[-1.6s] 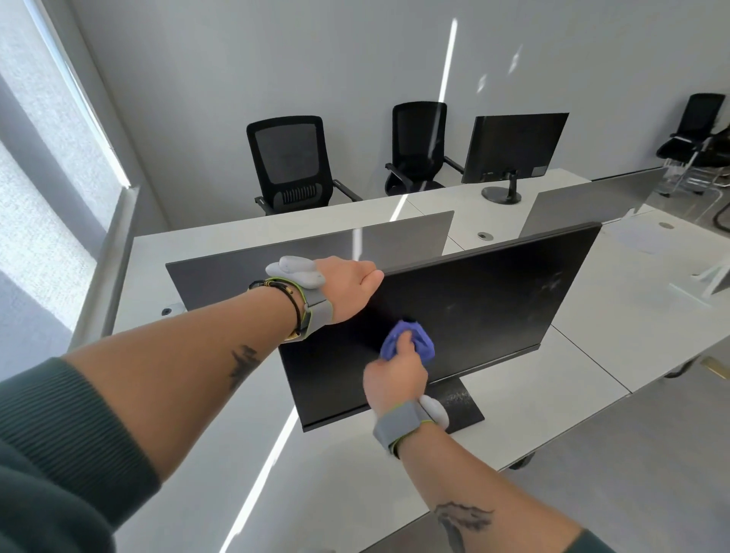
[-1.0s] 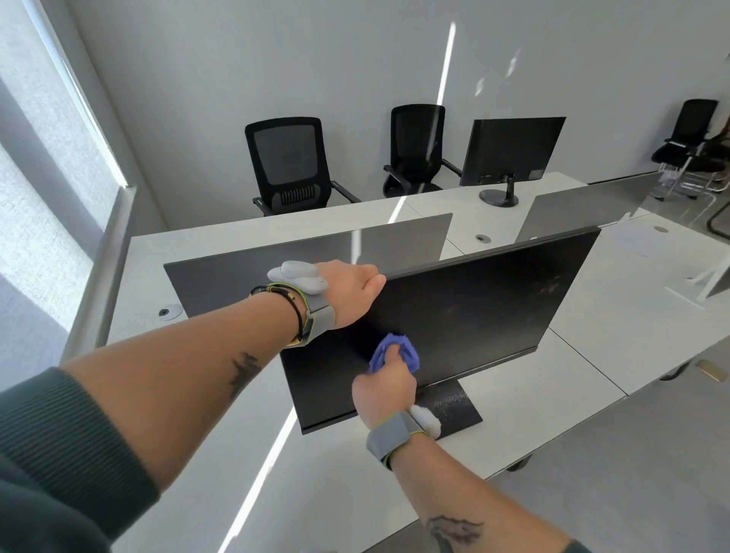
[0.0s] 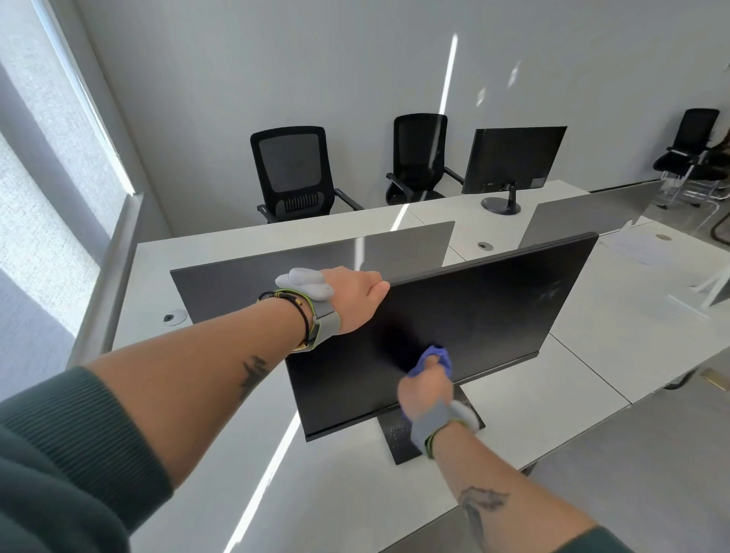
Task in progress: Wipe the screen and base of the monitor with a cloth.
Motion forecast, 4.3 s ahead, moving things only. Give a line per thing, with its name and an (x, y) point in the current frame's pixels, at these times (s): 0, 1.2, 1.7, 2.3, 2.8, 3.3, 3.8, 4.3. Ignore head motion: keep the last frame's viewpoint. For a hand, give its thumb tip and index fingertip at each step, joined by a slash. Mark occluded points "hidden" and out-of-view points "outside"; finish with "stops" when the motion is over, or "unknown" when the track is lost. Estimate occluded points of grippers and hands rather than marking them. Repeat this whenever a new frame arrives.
purple cleaning cloth: (432, 361) (420, 292) (407, 289) (413, 269) (464, 257) (590, 246) (522, 240) (294, 289)
left hand: (383, 277)/(363, 297) (381, 274)/(364, 294) (382, 268)/(366, 295) (334, 261)/(321, 292) (434, 253)/(421, 267) (450, 249)/(423, 282) (434, 253)/(414, 283) (250, 320)/(266, 325)
right hand: (408, 382)/(423, 366) (393, 354)/(402, 298) (391, 341)/(395, 290) (408, 323)/(400, 276) (465, 312)/(452, 265) (592, 278)/(589, 255) (526, 257)/(520, 253) (314, 326)/(292, 295)

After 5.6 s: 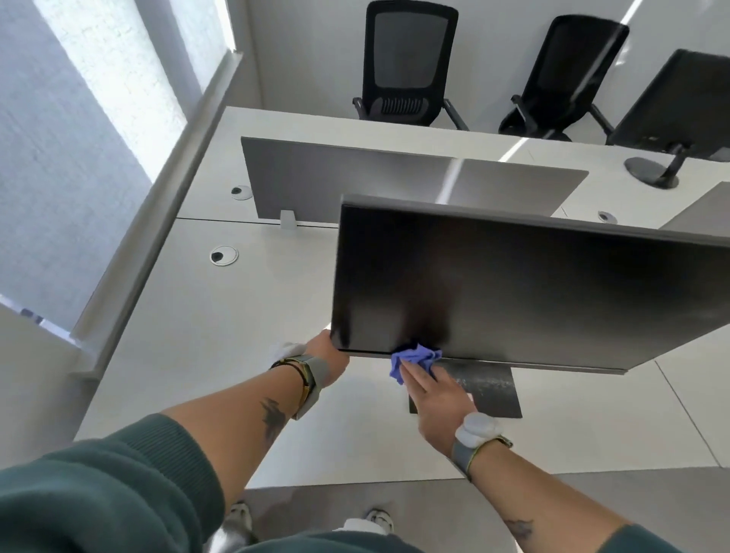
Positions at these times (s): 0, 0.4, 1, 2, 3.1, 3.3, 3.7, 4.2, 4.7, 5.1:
purple cleaning cloth: (414, 360) (416, 357) (418, 352) (430, 356) (409, 402) (409, 393) (413, 366) (414, 344) (461, 358) (484, 333)
left hand: (340, 351)/(341, 357) (364, 352)/(346, 342) (390, 346)/(394, 354) (386, 351)/(389, 350) (402, 398)/(393, 413) (409, 392)/(412, 399) (365, 377)/(363, 372) (339, 323)/(346, 285) (335, 298)/(336, 291) (345, 294)/(338, 289)
right hand: (430, 430)/(410, 386) (420, 411)/(408, 372) (405, 413)/(399, 366) (418, 428)/(413, 376) (422, 397)/(426, 386) (384, 404)/(427, 368) (419, 371)/(428, 376) (426, 349)/(434, 354) (464, 366)/(471, 374) (492, 339)/(498, 346)

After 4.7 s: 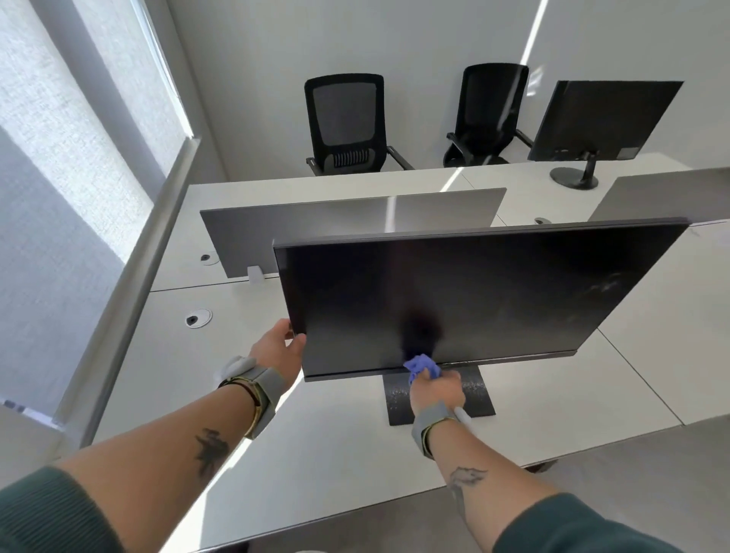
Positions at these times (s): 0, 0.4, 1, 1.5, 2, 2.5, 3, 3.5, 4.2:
purple cleaning cloth: (421, 367) (430, 338) (478, 299) (496, 262) (492, 276) (542, 274) (592, 256) (576, 255) (633, 244)
left hand: (297, 333)/(297, 328) (304, 327)/(298, 325) (348, 243)/(338, 223) (443, 233)/(410, 241) (421, 242)/(385, 262) (424, 241)/(394, 258) (527, 227)/(490, 250) (522, 223)/(485, 245) (526, 228)/(489, 251)
right hand: (424, 373)/(433, 380) (438, 342)/(445, 347) (485, 299)/(491, 307) (500, 257)/(509, 274) (498, 271)/(503, 290) (555, 265)/(557, 285) (599, 253)/(604, 272) (581, 257)/(592, 272) (635, 253)/(655, 254)

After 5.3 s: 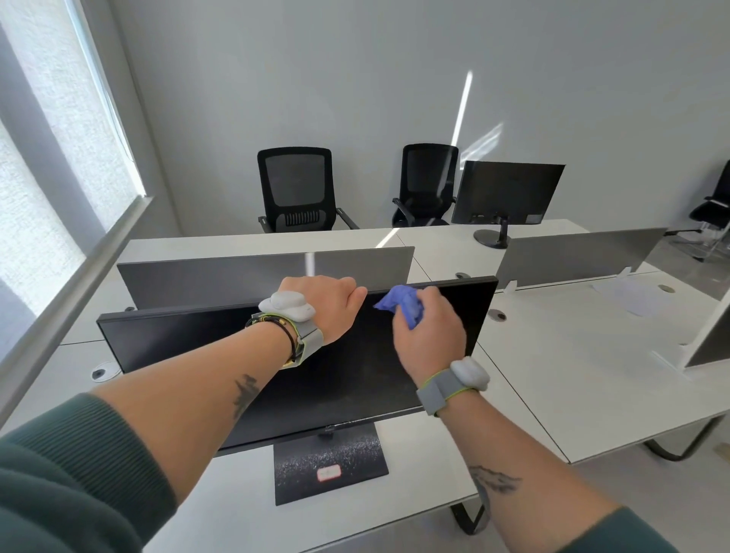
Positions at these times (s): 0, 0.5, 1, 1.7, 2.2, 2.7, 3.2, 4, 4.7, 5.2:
purple cleaning cloth: (401, 303) (391, 322) (468, 323) (415, 337) (401, 333) (391, 348) (378, 351) (378, 346) (473, 336) (439, 341)
right hand: (405, 307)/(415, 311) (393, 326)/(405, 328) (473, 328)/(479, 327) (420, 336)/(429, 339) (404, 337)/(417, 344) (392, 346)/(402, 356) (378, 345)/(390, 357) (376, 344)/(389, 353) (473, 342)/(481, 349) (441, 342)/(452, 347)

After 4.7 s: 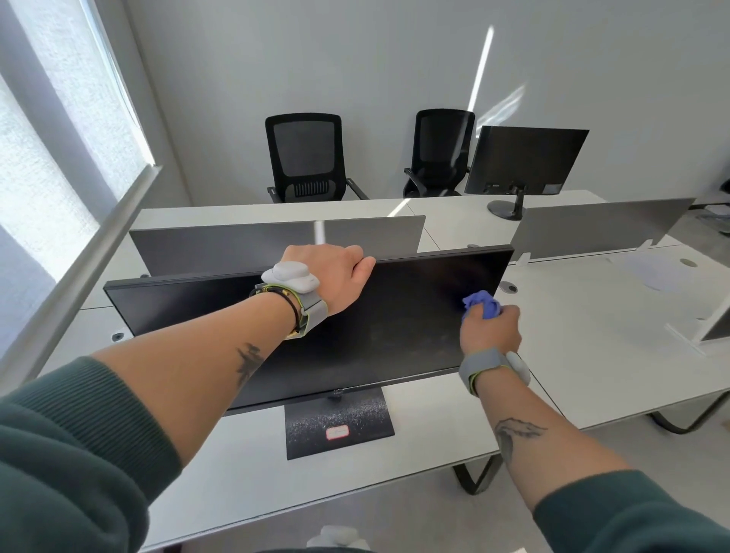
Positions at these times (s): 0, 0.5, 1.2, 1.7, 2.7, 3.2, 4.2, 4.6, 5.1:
purple cleaning cloth: (481, 303) (447, 307) (458, 291) (375, 324) (404, 334) (459, 332) (437, 302) (450, 307) (453, 307)
right hand: (482, 309)/(489, 316) (449, 309)/(460, 313) (459, 293)/(468, 299) (373, 321)/(392, 327) (407, 330)/(418, 335) (459, 339)/(462, 332) (438, 308)/(446, 309) (454, 312)/(459, 319) (455, 311)/(460, 316)

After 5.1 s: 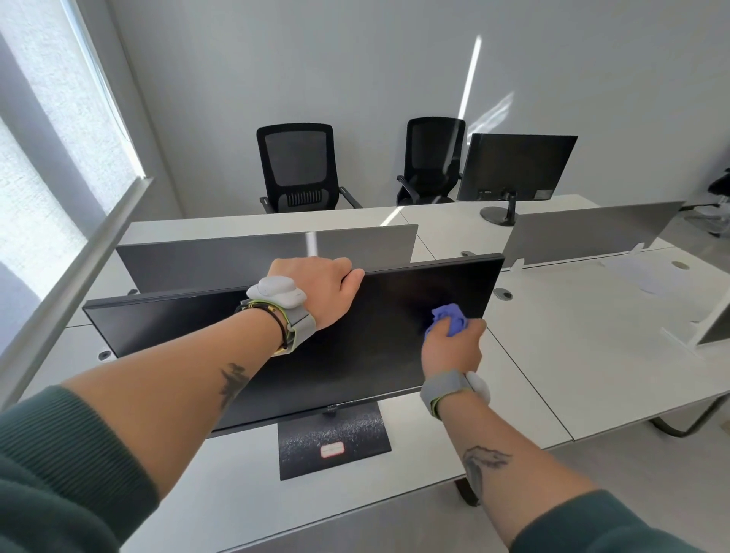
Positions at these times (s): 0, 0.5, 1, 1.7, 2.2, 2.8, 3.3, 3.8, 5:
purple cleaning cloth: (447, 319) (424, 314) (410, 321) (456, 318) (433, 324) (374, 342) (365, 354) (404, 361) (401, 373)
right hand: (449, 324)/(455, 328) (428, 313)/(435, 319) (409, 320)/(423, 324) (458, 318)/(466, 325) (434, 320)/(445, 328) (375, 341)/(390, 345) (365, 355)/(381, 356) (410, 359)/(418, 363) (408, 373)/(410, 378)

